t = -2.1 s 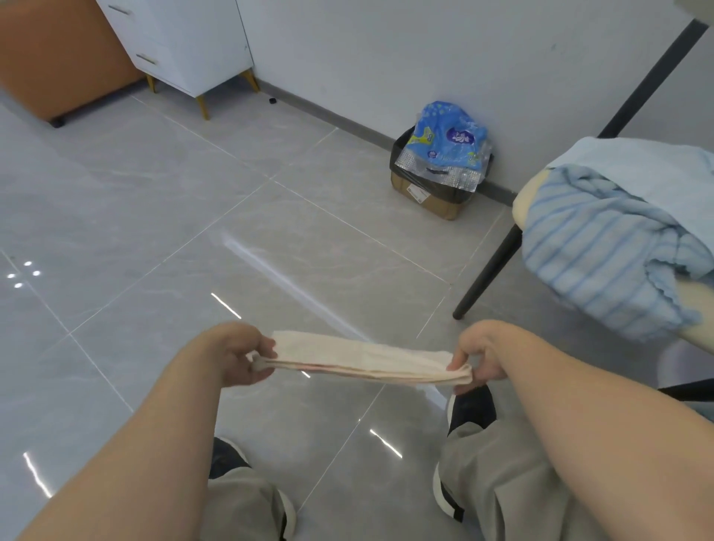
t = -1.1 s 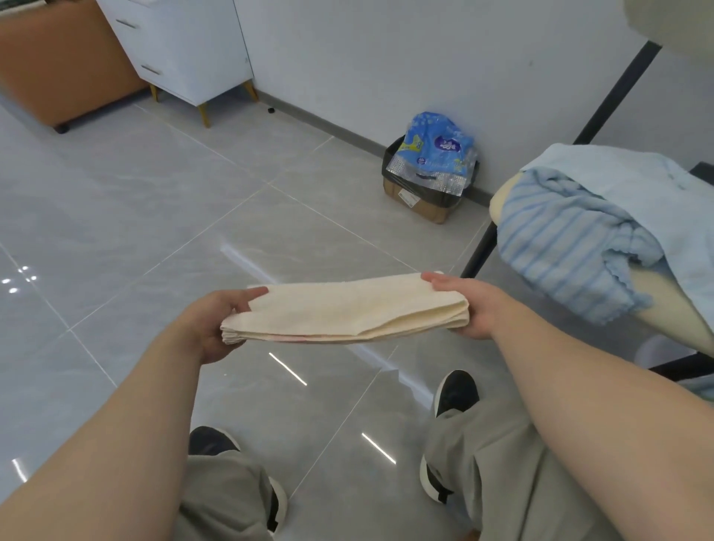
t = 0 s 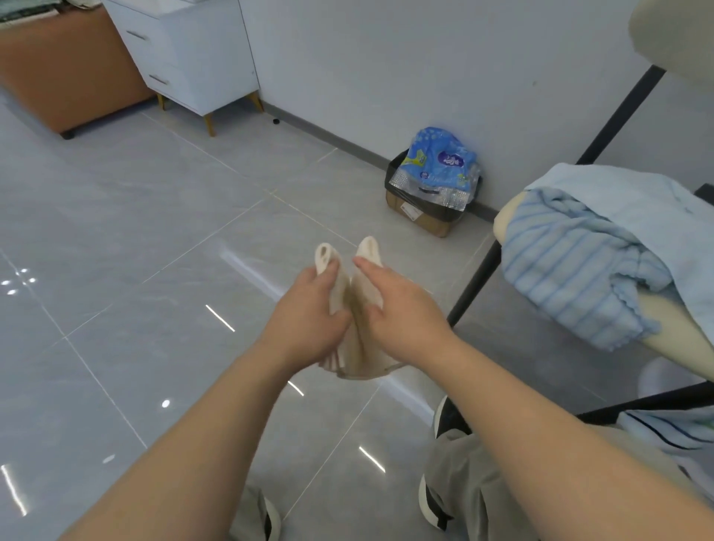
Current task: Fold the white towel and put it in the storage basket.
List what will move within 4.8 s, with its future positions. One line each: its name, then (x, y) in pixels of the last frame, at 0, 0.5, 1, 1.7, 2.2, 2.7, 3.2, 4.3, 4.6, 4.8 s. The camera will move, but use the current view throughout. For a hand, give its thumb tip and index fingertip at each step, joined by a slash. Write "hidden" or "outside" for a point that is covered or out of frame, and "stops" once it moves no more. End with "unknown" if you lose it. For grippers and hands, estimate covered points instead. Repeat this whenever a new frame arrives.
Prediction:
white towel: (353, 326) (344, 308) (328, 349) (282, 349) hidden outside outside outside outside outside
left hand: (343, 309)/(335, 254) (367, 294)/(341, 238) (322, 354)/(341, 281) (250, 387)/(265, 373) outside outside outside outside outside outside
right hand: (369, 301)/(353, 252) (362, 310)/(367, 236) (351, 342)/(369, 266) (304, 366)/(314, 350) outside outside outside outside outside outside

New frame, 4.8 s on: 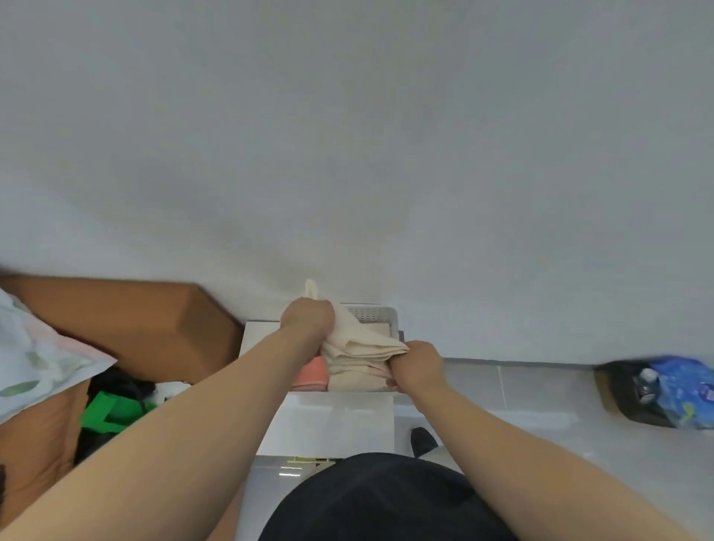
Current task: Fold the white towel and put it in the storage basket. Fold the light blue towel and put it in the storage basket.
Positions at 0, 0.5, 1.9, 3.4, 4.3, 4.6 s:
white towel: (353, 344) (329, 357) (345, 342) (455, 423) hidden hidden
left hand: (320, 306)/(315, 314) (326, 313)/(320, 321) (345, 374)/(343, 335) outside/(707, 402) outside outside
right hand: (392, 357)/(386, 365) (381, 401)/(364, 384) (375, 366)/(374, 337) outside outside outside

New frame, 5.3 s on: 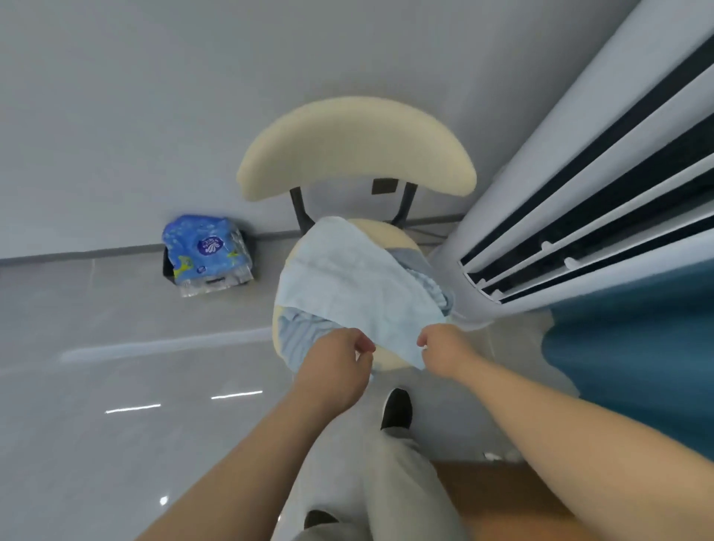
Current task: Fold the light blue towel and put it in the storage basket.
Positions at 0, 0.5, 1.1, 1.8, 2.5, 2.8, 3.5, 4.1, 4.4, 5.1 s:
light blue towel with striped ends: (357, 288) (363, 285) (377, 376) (314, 508) (277, 448) (280, 430) (274, 430) (284, 428) (296, 427) (286, 481)
left hand: (366, 347)/(372, 346) (371, 361)/(371, 354) (434, 504)/(396, 475) outside (252, 527)/(255, 514) (227, 521)/(238, 505) (330, 474)/(294, 461) (331, 475)/(294, 450) (288, 470)/(288, 483) (214, 521)/(219, 503)
right hand: (430, 352)/(420, 341) (395, 321)/(396, 321) (457, 460)/(438, 451) outside (285, 450)/(289, 460) (261, 457)/(277, 447) (263, 447)/(279, 452) (260, 459)/(292, 470) (265, 460)/(283, 454) (302, 496)/(309, 488)

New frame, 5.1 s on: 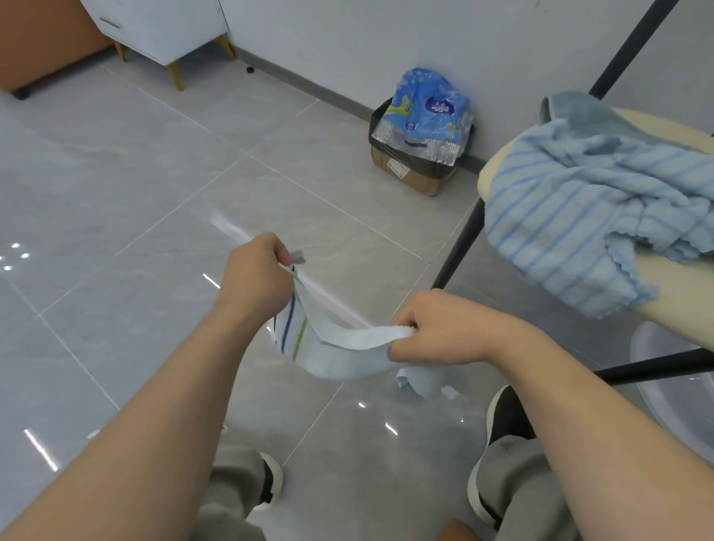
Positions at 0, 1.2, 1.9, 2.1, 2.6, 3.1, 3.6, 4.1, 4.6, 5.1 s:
light blue towel with striped ends: (351, 351) (390, 319) (366, 323) (373, 329) (347, 304) (339, 290) (340, 293) (334, 283) (347, 298) (377, 305)
left hand: (264, 273)/(285, 262) (378, 285)/(400, 266) (342, 238)/(343, 259) (395, 301)/(386, 262) (330, 242)/(341, 244) (314, 231)/(321, 246) (300, 222)/(292, 243) (293, 218)/(298, 234) (298, 232)/(302, 247) (320, 235)/(336, 228)
right hand: (398, 351)/(425, 344) (381, 261)/(408, 280) (371, 293)/(397, 303) (398, 306)/(401, 307) (397, 292)/(406, 303) (365, 337)/(371, 300) (387, 348)/(387, 356) (358, 387)/(379, 357) (459, 281)/(447, 273) (401, 228)/(403, 236)

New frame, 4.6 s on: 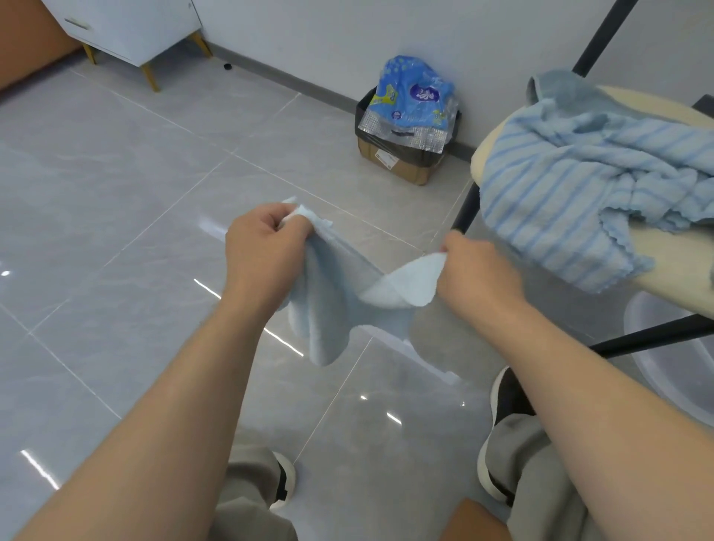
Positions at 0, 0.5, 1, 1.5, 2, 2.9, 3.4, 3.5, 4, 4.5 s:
light blue towel with striped ends: (351, 290) (383, 295) (375, 324) (376, 308) (390, 317) (385, 308) (375, 285) (376, 284) (394, 280) (391, 310)
left hand: (299, 227)/(303, 242) (321, 228)/(337, 220) (339, 230)/(337, 216) (380, 260)/(373, 223) (376, 264)/(360, 223) (341, 282)/(352, 271) (291, 278)/(305, 274) (294, 271)/(305, 265) (284, 298)/(294, 291) (258, 334)/(280, 324)
right hand: (461, 266)/(447, 258) (403, 216)/(406, 223) (367, 275)/(373, 271) (373, 258)/(369, 257) (381, 242)/(386, 220) (387, 239)/(392, 240) (414, 217)/(423, 224) (421, 213)/(431, 220) (467, 192)/(475, 203) (489, 216)/(496, 219)

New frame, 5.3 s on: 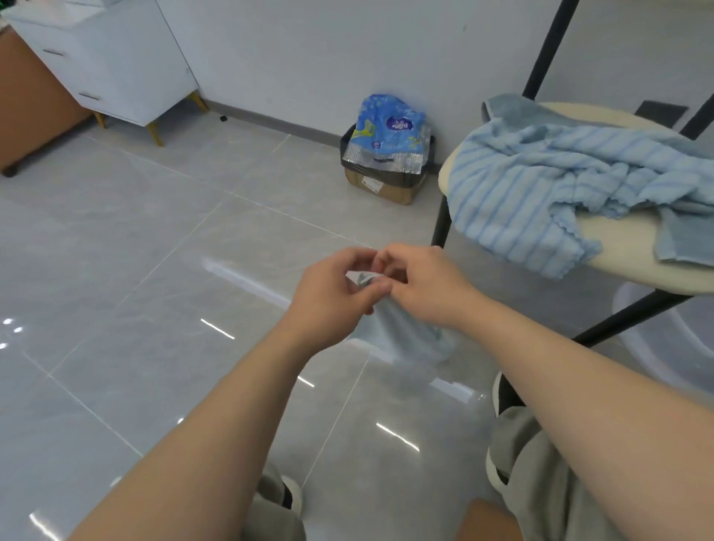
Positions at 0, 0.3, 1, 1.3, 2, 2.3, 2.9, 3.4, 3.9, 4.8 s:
light blue towel with striped ends: (396, 329) (397, 337) (363, 314) (371, 313) (373, 314) (364, 303) (352, 298) (346, 298) (340, 298) (359, 309)
left hand: (390, 282)/(383, 258) (385, 294)/(385, 275) (342, 251)/(344, 250) (347, 267)/(354, 249) (334, 266)/(335, 265) (313, 252)/(313, 251) (282, 247)/(290, 244) (241, 267)/(260, 257) (220, 283)/(242, 271) (253, 280)/(270, 276)
right hand: (375, 281)/(376, 276) (380, 288)/(388, 283) (385, 305)/(387, 305) (400, 317)/(398, 314) (427, 296)/(421, 298) (425, 297)/(419, 295) (421, 293)/(436, 284) (420, 278)/(432, 285) (404, 275)/(421, 278) (439, 295)/(457, 287)

